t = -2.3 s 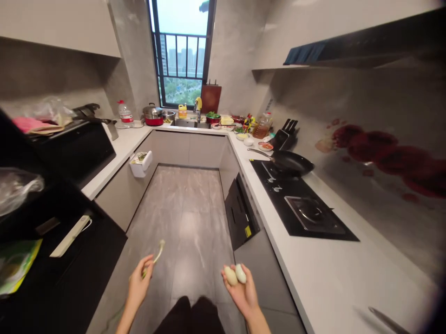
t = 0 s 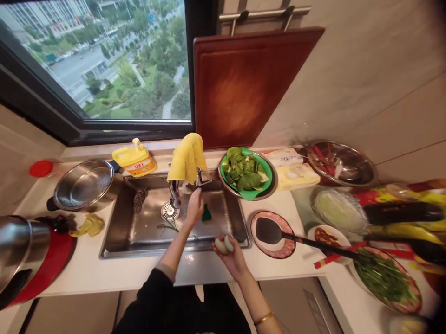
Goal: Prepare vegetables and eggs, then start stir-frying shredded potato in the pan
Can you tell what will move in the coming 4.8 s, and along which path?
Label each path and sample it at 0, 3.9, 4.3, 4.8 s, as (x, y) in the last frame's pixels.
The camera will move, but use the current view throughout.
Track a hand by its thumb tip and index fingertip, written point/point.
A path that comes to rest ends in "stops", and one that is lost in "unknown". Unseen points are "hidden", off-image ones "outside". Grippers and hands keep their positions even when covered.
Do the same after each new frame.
cream-colored egg: (220, 246) hidden hidden (264, 291)
left hand: (203, 199)/(202, 189) (164, 225)/(166, 215) (178, 226)/(174, 215) (265, 291)/(264, 276)
right hand: (227, 236)/(223, 240) (186, 213)/(190, 201) (187, 220)/(186, 220) (268, 279)/(263, 276)

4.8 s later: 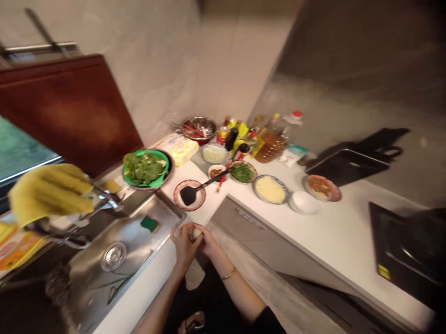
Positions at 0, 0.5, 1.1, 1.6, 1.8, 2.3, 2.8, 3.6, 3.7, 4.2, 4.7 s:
pale blue egg: hidden hidden (326, 227) (200, 218) (151, 239) (112, 264) outside hidden hidden hidden hidden
cream-colored egg: (197, 235) (261, 234) (334, 234) (209, 225) (161, 247) (129, 269) (97, 292) hidden hidden hidden hidden
small white bowl: (304, 202) (304, 202) (302, 215) (166, 243) (110, 277) (59, 310) outside hidden hidden hidden hidden
left hand: (199, 234)/(194, 226) (308, 214)/(300, 213) (309, 224)/(298, 216) (168, 264)/(148, 255) (108, 311)/(90, 293) outside/(45, 325) outside unknown
right hand: (194, 225)/(192, 227) (331, 227)/(329, 226) (328, 221)/(324, 219) (198, 213)/(196, 216) (144, 236)/(146, 234) (111, 272)/(108, 261) (69, 301)/(83, 292) unknown

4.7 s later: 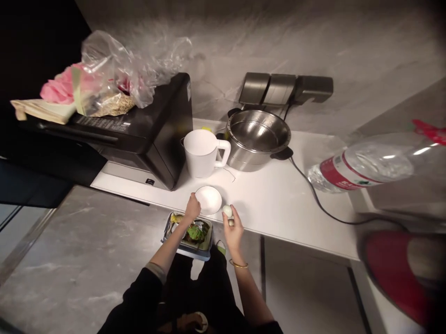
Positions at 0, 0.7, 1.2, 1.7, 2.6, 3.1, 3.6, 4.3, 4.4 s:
pale blue egg: (227, 212) (223, 205) (210, 199) (211, 201) (209, 193) (200, 202) hidden hidden hidden
cream-colored egg: hidden (226, 221) hidden hidden hidden hidden (200, 241) (219, 223) (223, 223)
left hand: (197, 202)/(197, 194) (209, 201)/(212, 188) (208, 202)/(217, 195) (205, 204)/(214, 199) (204, 197)/(214, 190) (192, 209)/(202, 198) unknown
right hand: (224, 214)/(230, 205) (224, 205)/(225, 200) (209, 203)/(210, 194) (209, 205)/(206, 200) (215, 199)/(209, 186) (205, 209)/(199, 196) (198, 228)/(199, 225) (214, 223)/(223, 216) (218, 222)/(228, 215)

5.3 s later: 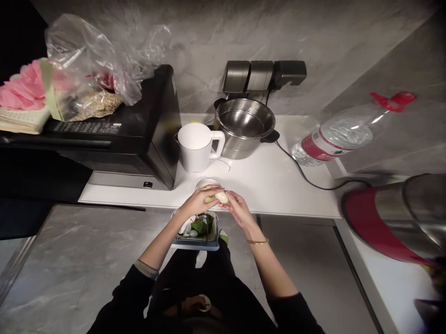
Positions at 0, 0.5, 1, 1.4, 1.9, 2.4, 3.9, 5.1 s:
cream-colored egg: (221, 197) (214, 191) (214, 190) (211, 187) (209, 182) (202, 215) (205, 235) hidden
left hand: (219, 200)/(226, 189) (212, 196)/(220, 187) (211, 194)/(220, 187) (207, 191)/(216, 182) (198, 187)/(202, 174) (191, 221)/(191, 209) unknown
right hand: (226, 193)/(220, 193) (215, 198)/(214, 186) (215, 196)/(210, 186) (218, 193)/(211, 181) (222, 188)/(218, 176) (208, 221)/(210, 208) (249, 224)/(240, 221) outside

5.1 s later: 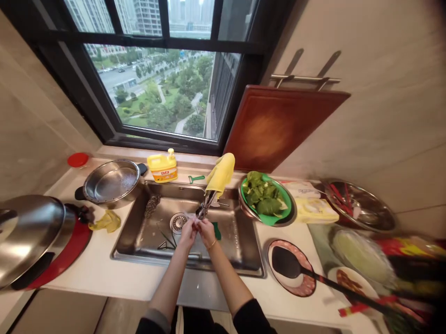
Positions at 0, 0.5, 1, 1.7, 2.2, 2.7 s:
pair of red chopsticks: (366, 305) (366, 305) (366, 305) (384, 316) outside (258, 251)
chrome faucet lever: (222, 204) (219, 200) (221, 188) stops
right hand: (196, 220)/(195, 224) (220, 195)/(218, 199) unknown

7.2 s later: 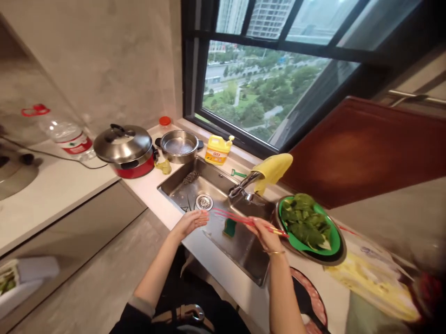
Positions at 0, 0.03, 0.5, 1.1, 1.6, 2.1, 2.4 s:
pair of red chopsticks: (247, 222) (253, 222) (214, 215) (46, 232) (15, 214) outside (7, 227)
left hand: (203, 214)/(206, 212) (199, 214)/(201, 212) (121, 233)/(117, 236) outside outside outside outside
right hand: (250, 218)/(247, 218) (252, 217)/(248, 218) (212, 205)/(209, 215) (36, 233)/(43, 238) (11, 207)/(22, 211) outside (6, 219)/(18, 222)

